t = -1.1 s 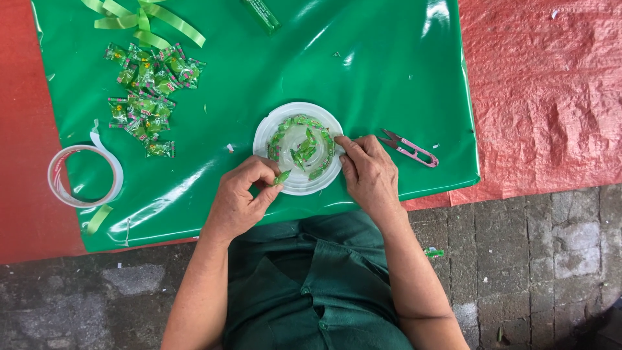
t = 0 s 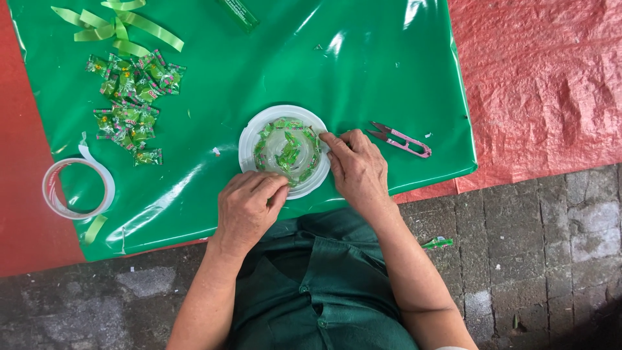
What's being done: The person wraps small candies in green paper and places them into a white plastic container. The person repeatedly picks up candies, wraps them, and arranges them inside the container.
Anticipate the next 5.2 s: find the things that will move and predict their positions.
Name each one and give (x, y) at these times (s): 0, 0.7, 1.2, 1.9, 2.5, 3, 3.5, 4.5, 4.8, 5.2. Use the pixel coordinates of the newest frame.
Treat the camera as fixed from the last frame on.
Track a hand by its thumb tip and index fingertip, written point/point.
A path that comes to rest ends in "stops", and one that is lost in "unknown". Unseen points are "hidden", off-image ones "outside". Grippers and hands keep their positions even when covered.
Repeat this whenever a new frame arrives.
green wrapped candy: (148, 157) (148, 157) (148, 157) (148, 157) (148, 157) (156, 160) (211, 199) (283, 240) (285, 244) (276, 252)
left hand: (291, 184)/(288, 181) (293, 180)/(283, 183) (285, 183)/(273, 174) (280, 177)/(274, 188) (203, 173)/(200, 167) (168, 166)/(145, 151) (216, 208)/(206, 190) (276, 248)/(283, 241) (288, 249)/(287, 242) (266, 253)/(280, 244)
right hand: (331, 151)/(323, 135) (331, 151)/(323, 135) (329, 152)/(324, 134) (330, 153)/(324, 135) (344, 149)/(333, 132) (347, 151)/(340, 138) (359, 177)/(355, 170) (287, 239)/(289, 237) (289, 240)/(293, 241) (287, 242)/(291, 244)

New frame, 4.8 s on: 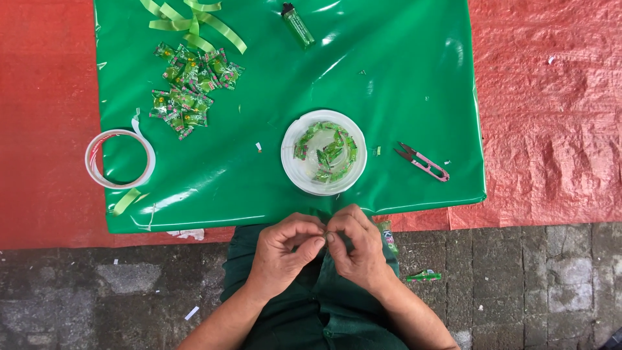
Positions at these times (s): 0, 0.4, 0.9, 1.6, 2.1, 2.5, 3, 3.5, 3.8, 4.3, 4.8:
green wrapped candy: (324, 236) (317, 241) (313, 242) (319, 244) (320, 236) (324, 241) (324, 233) (320, 238) (316, 236) (323, 243) (326, 236)
left hand: (324, 242)/(323, 236) (311, 239)/(320, 235) (319, 245)/(321, 242) (314, 245)/(315, 237) (316, 236)/(317, 231) (318, 241)/(325, 238) (321, 235)/(320, 232) (321, 241)/(319, 232) (318, 243)/(315, 234) (325, 248)/(331, 232) (324, 236)/(322, 230)
right hand: (330, 231)/(331, 234) (327, 233)/(329, 236) (323, 239)/(322, 240) (331, 237)/(328, 236) (330, 242)/(322, 233) (330, 235)/(327, 232) (327, 231)/(326, 231) (326, 234)/(326, 238) (321, 229)/(321, 231) (325, 236)/(316, 239) (342, 227)/(338, 216)

